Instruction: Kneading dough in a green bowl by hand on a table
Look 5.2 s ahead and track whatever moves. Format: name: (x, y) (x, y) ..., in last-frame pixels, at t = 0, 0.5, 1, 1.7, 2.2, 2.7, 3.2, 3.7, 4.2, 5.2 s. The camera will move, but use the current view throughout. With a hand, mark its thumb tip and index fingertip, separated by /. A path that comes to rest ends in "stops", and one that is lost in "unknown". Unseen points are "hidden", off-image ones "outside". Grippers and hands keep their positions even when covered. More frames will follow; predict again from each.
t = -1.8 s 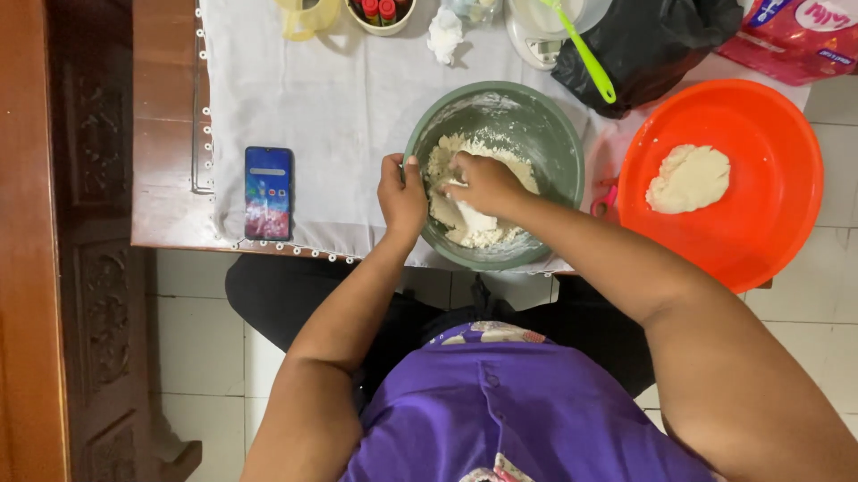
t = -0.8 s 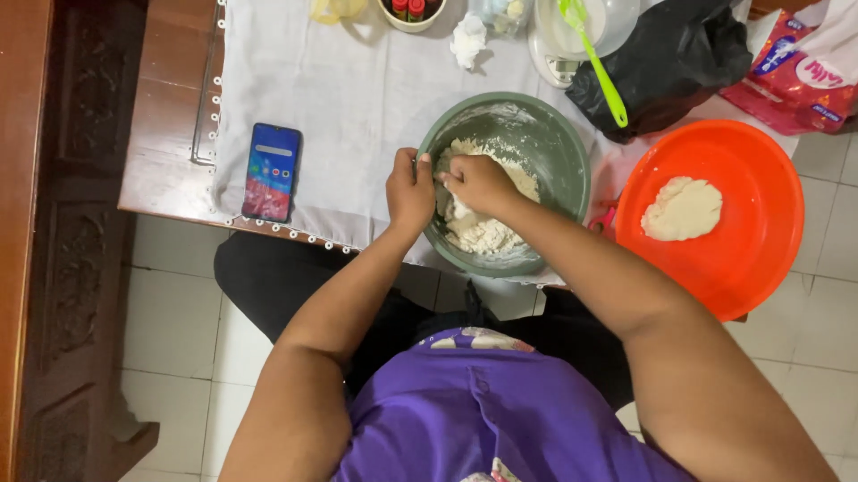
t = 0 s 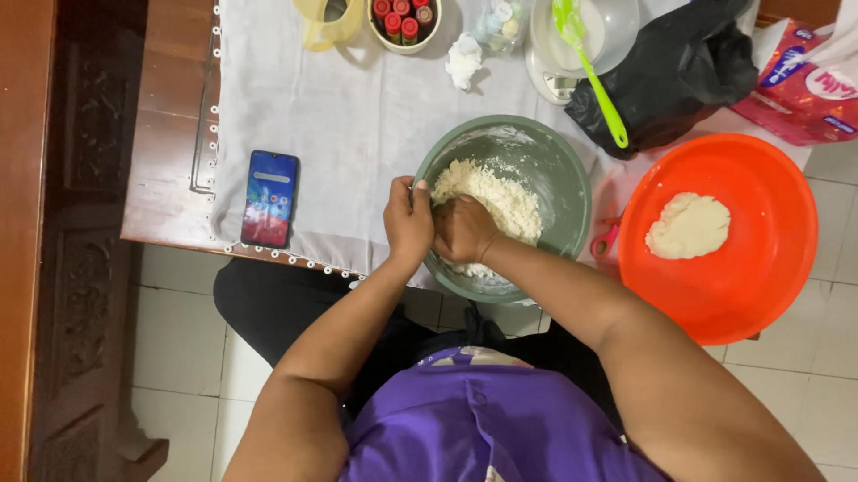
flattened lump of white dough: (469, 233) (456, 195) (470, 232) (472, 229) (464, 227) (475, 228) (479, 208) (489, 222) (466, 237) (467, 234)
left hand: (421, 187)/(420, 185) (426, 181)/(424, 163) stops
right hand: (429, 236)/(444, 235) (462, 156)/(469, 168) (467, 239)/(465, 205) (426, 201)/(433, 194) (457, 235)/(471, 205) (434, 233)/(446, 229) (472, 174)/(482, 160) (435, 213)/(438, 202) (441, 181)/(451, 194) (440, 179)/(445, 184)

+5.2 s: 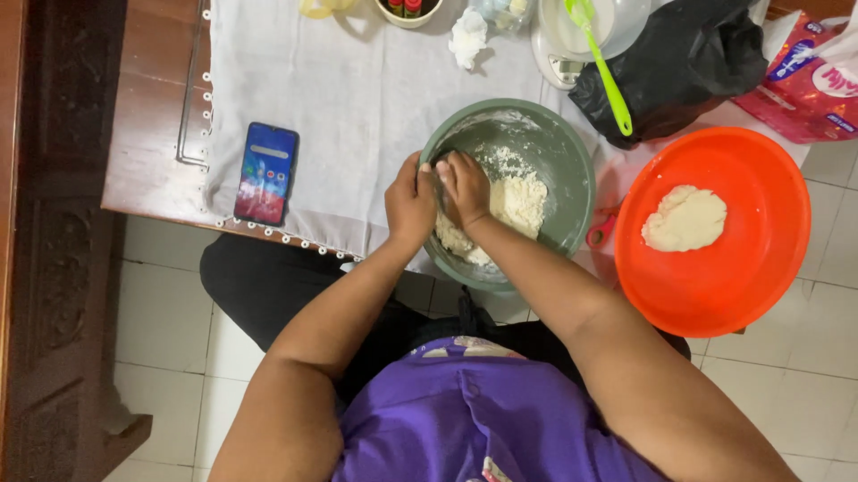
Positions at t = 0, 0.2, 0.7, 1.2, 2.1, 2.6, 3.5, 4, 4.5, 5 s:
flattened lump of white dough: (464, 221) (473, 209) (490, 207) (462, 223) (479, 213) (494, 216) (472, 217) (486, 207) (461, 222) (499, 212)
left hand: (427, 167)/(426, 150) (423, 165)/(425, 149) (430, 160)/(429, 146) (428, 168)/(427, 154) (423, 169)/(424, 160) (427, 166)/(429, 158) (427, 173)/(426, 174) (429, 167)/(435, 166) (423, 170)/(428, 172) (428, 166)/(433, 164)
right hand: (439, 163)/(444, 169) (470, 156)/(479, 170) (434, 206)/(441, 197) (445, 185)/(454, 197) (434, 188)/(436, 189) (448, 226)/(463, 226) (467, 195)/(470, 181) (436, 193)/(437, 185) (439, 175)/(441, 183) (440, 222)/(459, 220)

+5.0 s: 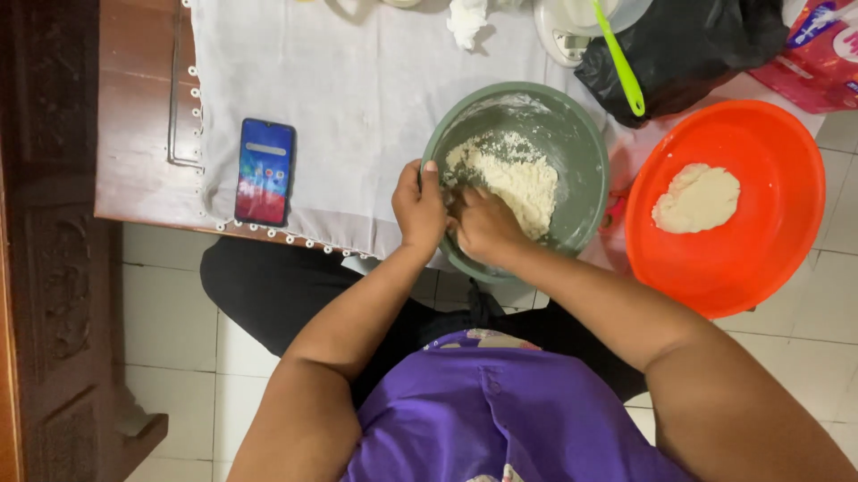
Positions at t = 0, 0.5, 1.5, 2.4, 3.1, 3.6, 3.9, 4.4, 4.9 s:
flattened lump of white dough: (501, 209) (489, 208) (481, 203) (494, 198) (477, 194) (519, 179) (500, 172) (574, 170) (717, 264)
right hand: (443, 222)/(461, 218) (432, 205)/(442, 203) (439, 187)/(438, 184) (435, 214)/(443, 206) (481, 162)/(470, 171) (561, 146)/(524, 154) (494, 173)/(518, 153) (576, 162)/(591, 152) (721, 256)/(734, 261)

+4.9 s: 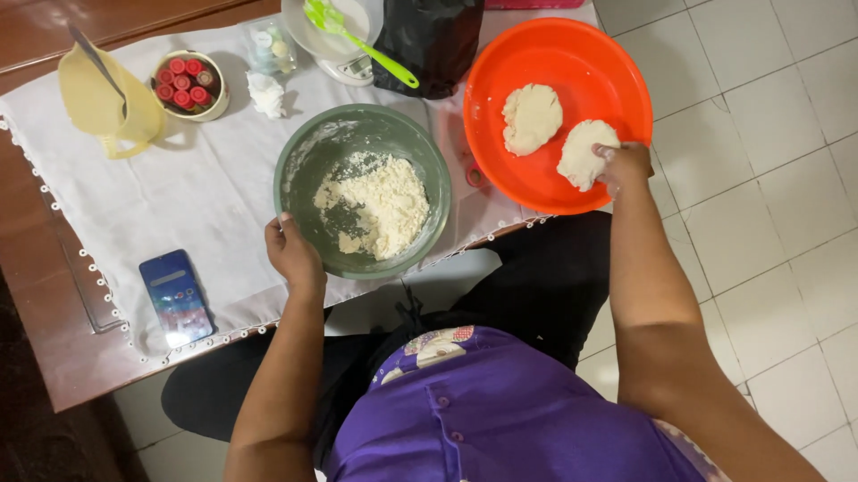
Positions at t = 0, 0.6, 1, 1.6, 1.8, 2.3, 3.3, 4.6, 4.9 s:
crumbly flour and dough mixture: (382, 205) (382, 205) (376, 212) (365, 229) (360, 236) (376, 224) (372, 239) (378, 219) (384, 228)
left hand: (283, 217)/(289, 218) (326, 256)/(322, 249) (304, 190)/(306, 183) (292, 199)/(285, 181) (291, 199)/(284, 182) (283, 198)/(277, 183) (295, 189)/(289, 177) (291, 190)/(285, 177) (294, 205)/(279, 194)
right hand: (590, 146)/(607, 144) (589, 110)/(604, 100) (416, 166)/(405, 157) (335, 205)/(342, 165) (326, 216)/(313, 190) (318, 240)/(317, 226) (376, 278)/(332, 238) (311, 239)/(307, 231) (318, 247)/(318, 238)

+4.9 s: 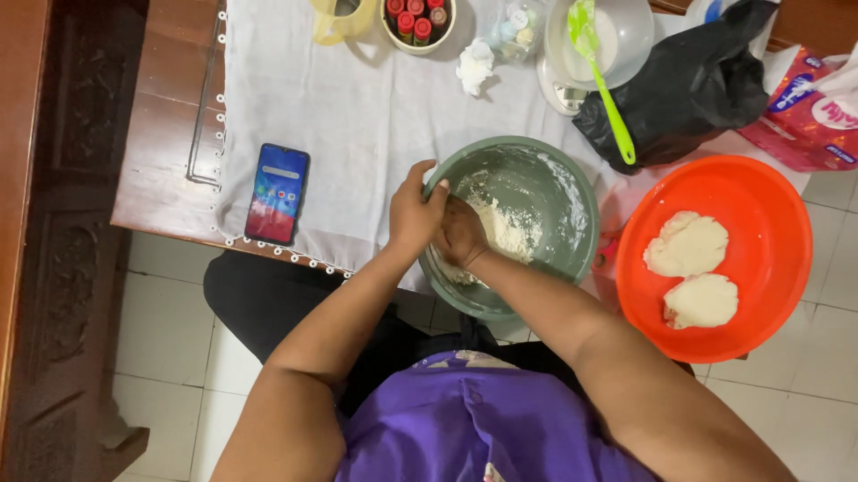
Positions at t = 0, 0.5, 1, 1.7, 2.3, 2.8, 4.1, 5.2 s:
green plastic bowl: (508, 228) (512, 220) (510, 224) (498, 219) (496, 211) (502, 216) (504, 222) (512, 224)
crumbly flour and dough mixture: (485, 241) (487, 232) (485, 236) (479, 225) (472, 234) (485, 221) (486, 225) (484, 243)
left hand: (445, 186)/(435, 163) (445, 183)/(445, 169) (440, 190)/(434, 179) (431, 172)/(430, 160) (421, 187)/(415, 173) (429, 185)/(426, 173) (432, 190)/(430, 179) (426, 197)/(436, 183)
right hand: (425, 225)/(426, 213) (438, 251)/(439, 237) (428, 244)/(438, 244) (430, 254)/(440, 254) (464, 228)/(476, 216) (425, 245)/(431, 239) (434, 256)/(440, 250) (438, 220)/(440, 215)

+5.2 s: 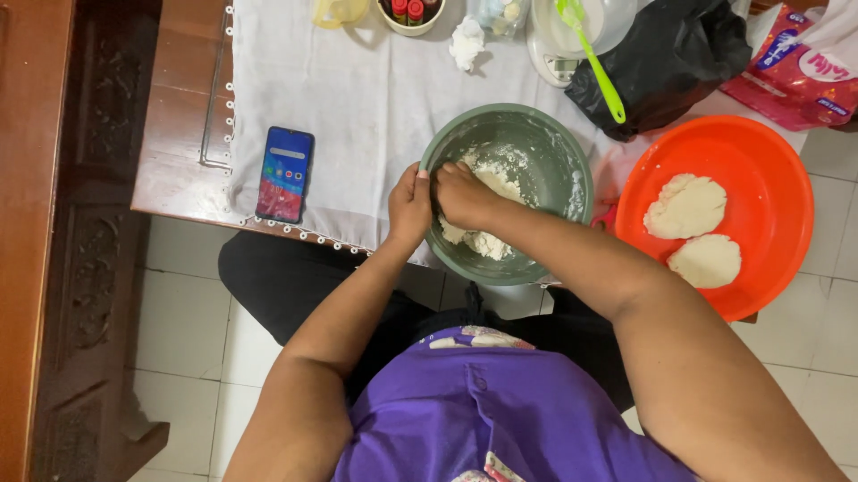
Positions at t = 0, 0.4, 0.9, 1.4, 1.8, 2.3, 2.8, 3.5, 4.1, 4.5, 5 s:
right hand: (436, 198)/(438, 194) (467, 167)/(479, 174) (447, 174)/(448, 166) (440, 221)/(448, 219) (490, 191)/(489, 182) (444, 224)/(428, 221) (457, 166)/(455, 164) (466, 181)/(468, 176) (457, 178)/(452, 184) (449, 188)/(448, 191) (442, 199)/(452, 201)

